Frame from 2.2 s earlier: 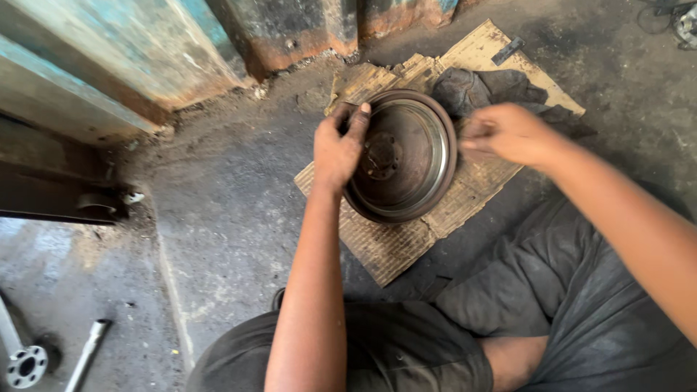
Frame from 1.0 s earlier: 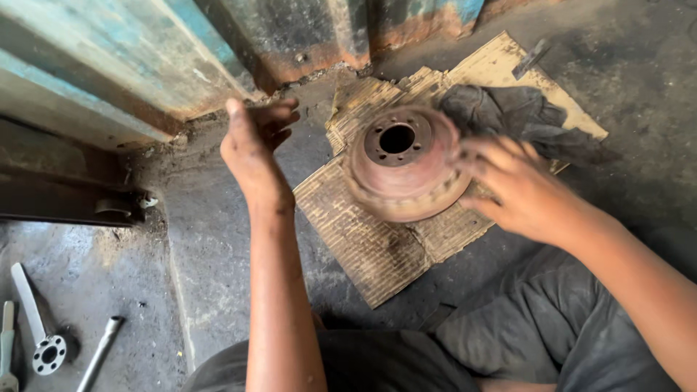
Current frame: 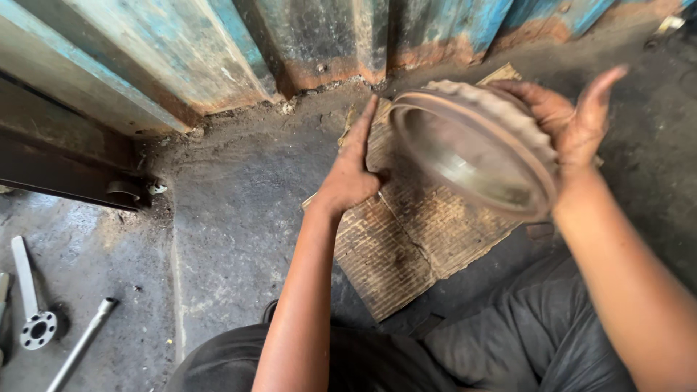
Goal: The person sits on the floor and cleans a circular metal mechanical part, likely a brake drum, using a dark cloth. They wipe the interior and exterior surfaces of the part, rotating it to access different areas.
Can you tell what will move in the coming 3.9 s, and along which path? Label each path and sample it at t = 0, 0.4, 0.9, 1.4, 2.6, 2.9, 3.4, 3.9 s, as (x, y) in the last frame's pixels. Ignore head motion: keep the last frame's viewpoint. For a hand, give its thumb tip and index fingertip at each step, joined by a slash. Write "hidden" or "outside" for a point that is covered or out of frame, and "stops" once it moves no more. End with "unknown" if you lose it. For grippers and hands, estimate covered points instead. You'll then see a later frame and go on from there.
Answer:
round rusty metal brake drum: (475, 148) (430, 158) (406, 161) (402, 172) (384, 178) (396, 170) (396, 188) (398, 179)
dark grey cloth rag: (538, 138) (538, 138) (538, 138) (534, 129) (332, 222) (368, 216) (367, 195) (382, 229)
left hand: (391, 175)/(375, 92) (375, 121)/(373, 144) (370, 119)/(350, 149) (376, 134)/(354, 162) (362, 135)/(354, 136) (356, 127)/(337, 127) (375, 146)/(339, 134) (382, 144)/(361, 149)
right hand: (596, 79)/(500, 92) (456, 123)/(424, 129) (480, 122)/(485, 112) (479, 127)/(486, 129) (418, 127)/(420, 132) (402, 161)/(401, 166) (430, 174)/(426, 169) (397, 224)/(403, 226)

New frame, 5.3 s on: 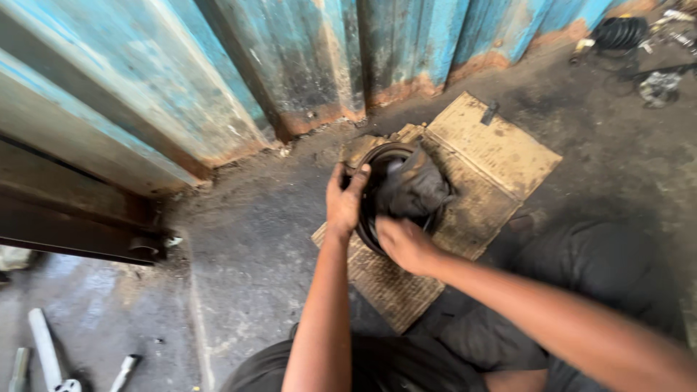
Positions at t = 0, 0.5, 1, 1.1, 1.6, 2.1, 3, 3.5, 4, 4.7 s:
round rusty metal brake drum: (396, 196) (411, 195) (408, 196) (406, 197) (410, 195) (408, 195) (422, 192) (422, 192) (422, 192) (401, 202)
dark grey cloth rag: (414, 187) (487, 185) (533, 177) (556, 165) (521, 141) (476, 166) (458, 185) (475, 184) (476, 195) (459, 203)
left hand: (365, 166)/(357, 165) (375, 166)/(369, 176) (378, 167)/(367, 180) (377, 169)/(366, 180) (378, 166)/(369, 178) (378, 165)/(368, 177) (424, 267)/(405, 257) (462, 156)/(449, 153) (378, 161)/(324, 151) (362, 230)/(343, 209)
right hand: (380, 232)/(381, 231) (543, 168)/(529, 164) (599, 121)/(589, 126) (619, 112)/(603, 120) (579, 126)/(589, 121) (464, 190)/(451, 179) (429, 214)/(411, 206) (443, 228)/(420, 205) (453, 242)/(427, 212) (440, 260)/(420, 225)

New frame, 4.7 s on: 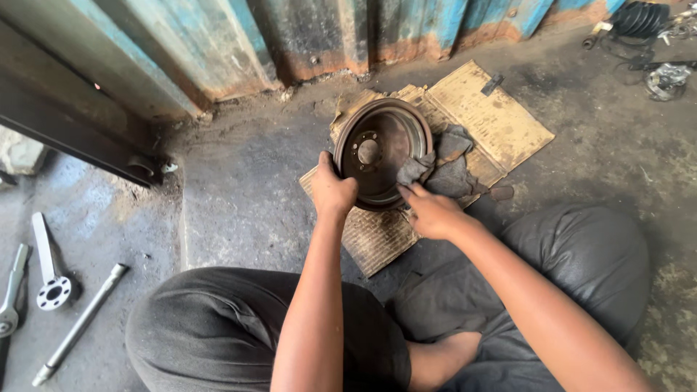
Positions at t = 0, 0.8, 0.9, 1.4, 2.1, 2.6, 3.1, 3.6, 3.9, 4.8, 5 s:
dark grey cloth rag: (441, 166) (434, 163) (433, 161) (431, 160) (428, 148) (437, 143) (428, 160) (426, 158) (427, 158) (556, 93) (548, 106)
left hand: (343, 177)/(328, 155) (338, 161)/(330, 130) (339, 163)/(335, 134) (343, 160)/(336, 131) (352, 130)/(343, 128) (345, 126)/(346, 129) (339, 125)/(339, 128) (339, 126)/(341, 129) (338, 125)/(340, 128) (348, 150)/(344, 125) (348, 150)/(344, 124)
right hand: (414, 218)/(401, 183) (394, 213)/(380, 185) (401, 206)/(391, 184) (381, 203)/(384, 179) (390, 195)/(400, 162) (399, 191)/(411, 167) (384, 205)/(385, 188) (396, 180)/(395, 187) (384, 197)/(386, 192) (572, 89)/(582, 85) (560, 137)/(582, 131)

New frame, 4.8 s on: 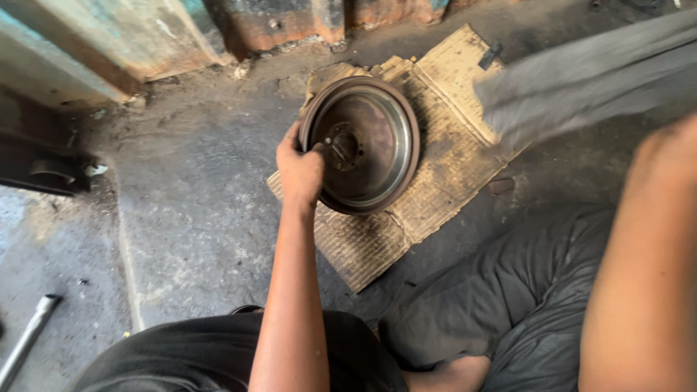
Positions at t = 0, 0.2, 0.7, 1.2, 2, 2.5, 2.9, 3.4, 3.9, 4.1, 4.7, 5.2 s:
dark grey cloth rag: (583, 82) (561, 93) (477, 135) stops
small brown sandpaper piece: (500, 185) (500, 185) (504, 191) (444, 186) (375, 196) (380, 188) (355, 197) (361, 194) (360, 195) (362, 203) (324, 105) (322, 172)
left hand: (322, 147)/(313, 115) (321, 146)/(313, 113) (320, 147)/(310, 115) (317, 145)/(305, 118) (319, 140)/(305, 117) (322, 140)/(306, 119) (322, 142)/(307, 120) (326, 136)/(313, 116) (312, 118)/(316, 118) (303, 117)/(327, 128) (305, 124)/(320, 114) (305, 124)/(319, 119)
right hand: (590, 70)/(600, 65) (564, 124)/(587, 115) (495, 195)/(509, 177) (439, 190)/(442, 182) (389, 199)/(383, 193) (380, 198)/(382, 191) (372, 201)/(369, 198) (381, 202)/(371, 197) (373, 205)/(369, 200) (379, 204)/(379, 199) (329, 105)/(337, 111) (338, 182)/(348, 177)

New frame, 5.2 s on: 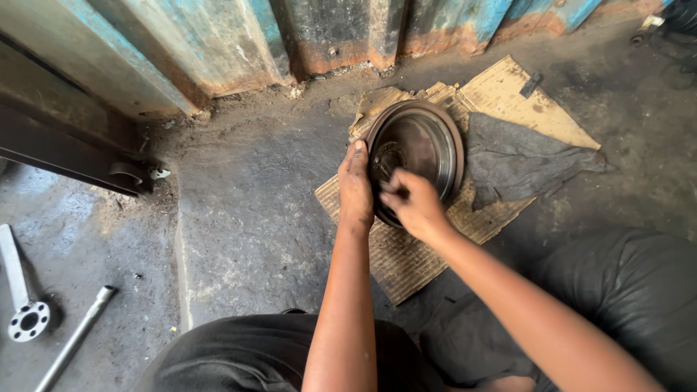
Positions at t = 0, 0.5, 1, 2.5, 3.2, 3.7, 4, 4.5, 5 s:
small brown sandpaper piece: (387, 187) (384, 194) (407, 117) (381, 202) (387, 186) (392, 197) (425, 212) (402, 197) (393, 202)
left hand: (361, 142)/(371, 137) (371, 137)/(376, 133) (380, 141)/(382, 140) (369, 140)/(372, 135) (375, 144)/(375, 135) (382, 143)/(384, 136) (388, 142)/(387, 133) (384, 138)/(386, 130) (389, 143)/(392, 134)
right hand: (384, 198)/(395, 194) (383, 199)/(386, 195) (405, 112)/(413, 117) (379, 204)/(387, 199) (389, 195)/(393, 190) (394, 206)/(399, 201) (439, 223)/(436, 218) (404, 212)/(417, 204) (389, 211)/(400, 206)

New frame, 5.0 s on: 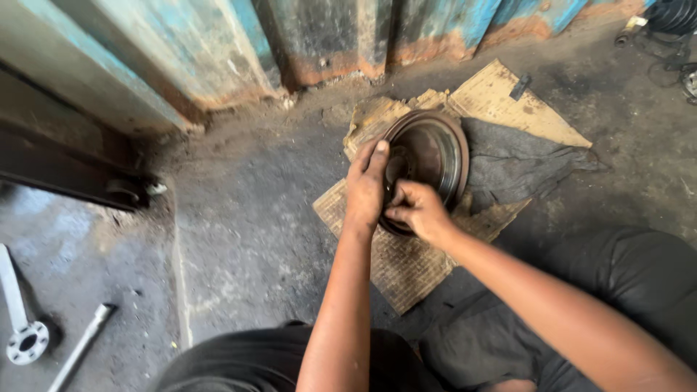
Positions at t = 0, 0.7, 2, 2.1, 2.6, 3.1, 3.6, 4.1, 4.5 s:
small brown sandpaper piece: (391, 204) (420, 126) (420, 131) (403, 130) (405, 126) (391, 175) (390, 204) (388, 180) (384, 183)
left hand: (384, 146)/(387, 137) (402, 148)/(392, 139) (379, 152)/(378, 147) (380, 153)/(381, 149) (379, 149)/(379, 142) stops
right hand: (387, 213)/(398, 208) (426, 120)/(426, 127) (425, 116)/(423, 123) (408, 121)/(409, 131) (406, 116)/(412, 125) (386, 192)/(399, 192) (387, 209)/(395, 205) (384, 189)/(393, 188) (378, 191)/(383, 188)

